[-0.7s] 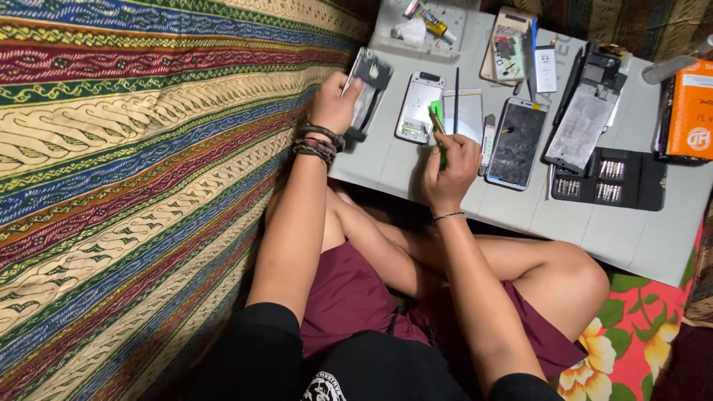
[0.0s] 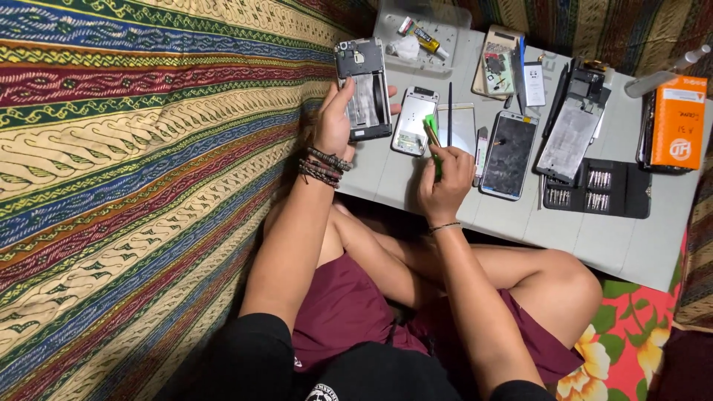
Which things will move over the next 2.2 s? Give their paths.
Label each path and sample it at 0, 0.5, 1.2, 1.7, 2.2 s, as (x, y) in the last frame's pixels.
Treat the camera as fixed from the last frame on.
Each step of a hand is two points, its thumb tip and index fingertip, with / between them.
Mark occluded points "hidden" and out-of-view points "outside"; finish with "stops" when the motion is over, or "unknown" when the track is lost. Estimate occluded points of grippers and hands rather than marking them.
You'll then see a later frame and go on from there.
gold precision screwdriver: (433, 140) (433, 141) (435, 143) (438, 144) (431, 163)
left hand: (350, 83)/(368, 70) (324, 79)/(370, 68) (328, 82)/(369, 68) (339, 91)/(382, 82) (342, 103)/(379, 89)
right hand: (432, 161)/(432, 147) (431, 162)/(433, 148) (432, 160)/(431, 150) (443, 156)/(438, 146) (448, 168)/(434, 164)

